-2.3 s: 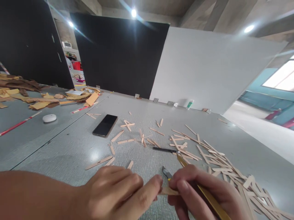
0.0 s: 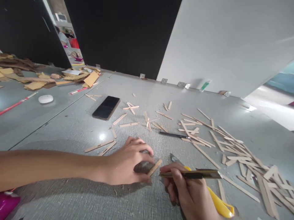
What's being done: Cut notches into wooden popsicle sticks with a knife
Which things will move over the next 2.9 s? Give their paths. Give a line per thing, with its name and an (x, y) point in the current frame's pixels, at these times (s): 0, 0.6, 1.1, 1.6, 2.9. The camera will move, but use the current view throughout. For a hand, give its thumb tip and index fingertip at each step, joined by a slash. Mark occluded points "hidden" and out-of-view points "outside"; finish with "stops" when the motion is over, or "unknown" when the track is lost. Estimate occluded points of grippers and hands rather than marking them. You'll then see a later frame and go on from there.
wooden popsicle stick: (154, 169) (155, 171) (153, 173) (152, 175) (153, 172)
slim gold craft knife: (191, 175) (186, 175) (182, 175) stops
left hand: (152, 186)/(156, 168) (154, 188)/(162, 175) (153, 187)/(157, 174) (152, 187)/(158, 171) (154, 186)/(153, 171)
right hand: (171, 164)/(160, 174) (164, 167)/(162, 179) (160, 168)/(158, 179) (159, 166)/(160, 181) (158, 168)/(163, 184)

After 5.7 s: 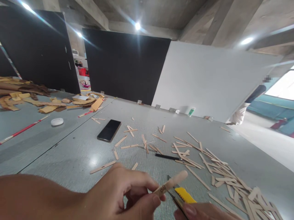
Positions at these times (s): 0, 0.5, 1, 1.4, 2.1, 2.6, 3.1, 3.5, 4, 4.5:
wooden popsicle stick: (168, 185) (166, 180) (142, 192) (148, 193) (151, 184) (150, 187) (147, 187) (152, 201) stops
slim gold craft knife: hidden hidden (166, 206) (176, 192) (197, 182) (187, 217) (187, 212) (187, 214) (184, 211) (182, 210)
left hand: (169, 198)/(164, 214) (164, 190)/(159, 213) (137, 187)/(139, 191) (143, 182)/(143, 186) (148, 192)/(149, 191) (150, 200)/(146, 192) (157, 217)/(151, 165) outside/(161, 181) outside/(158, 178) outside/(160, 181)

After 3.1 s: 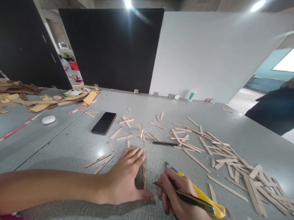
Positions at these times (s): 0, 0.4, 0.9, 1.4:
wooden popsicle stick: (144, 175) (149, 188) stops
left hand: (154, 203)/(148, 154) outside/(159, 168) (155, 218)/(156, 165) (156, 217)/(158, 168)
right hand: (158, 171)/(162, 193) (158, 173)/(161, 195) (155, 174)/(158, 195) (154, 175)/(158, 195)

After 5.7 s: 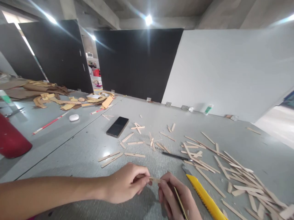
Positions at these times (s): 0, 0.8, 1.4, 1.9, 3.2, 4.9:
wooden popsicle stick: (155, 180) (155, 188) (154, 184) (154, 183) (151, 190) (157, 194)
slim gold craft knife: (181, 205) (172, 204) (174, 202) (174, 203) (203, 189) (166, 192)
left hand: (150, 181)/(145, 190) (157, 183)/(147, 199) (152, 181)/(151, 189) (152, 181)/(150, 189) (149, 214)/(159, 183) outside/(162, 184)
right hand: (160, 178)/(162, 196) (158, 184)/(156, 199) (158, 180)/(154, 192) (158, 180)/(154, 190) (188, 162)/(176, 158) (188, 200)/(171, 199)

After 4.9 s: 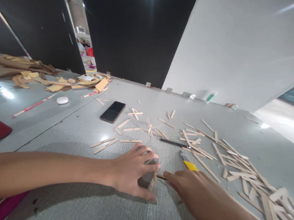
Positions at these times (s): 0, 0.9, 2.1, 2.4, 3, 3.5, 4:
left hand: (155, 207)/(160, 171) (156, 208)/(159, 172) (156, 212)/(158, 176) (154, 214)/(158, 176) (155, 214)/(157, 176) stops
right hand: (185, 186)/(167, 185) (187, 190)/(168, 186) (175, 191)/(168, 196) unknown

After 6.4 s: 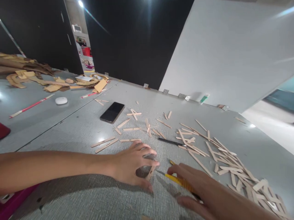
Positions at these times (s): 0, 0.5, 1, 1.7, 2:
yellow utility knife: (181, 182) (168, 176) (166, 175) (164, 173) hidden
right hand: (176, 190)/(166, 177) (167, 181)/(167, 193) unknown

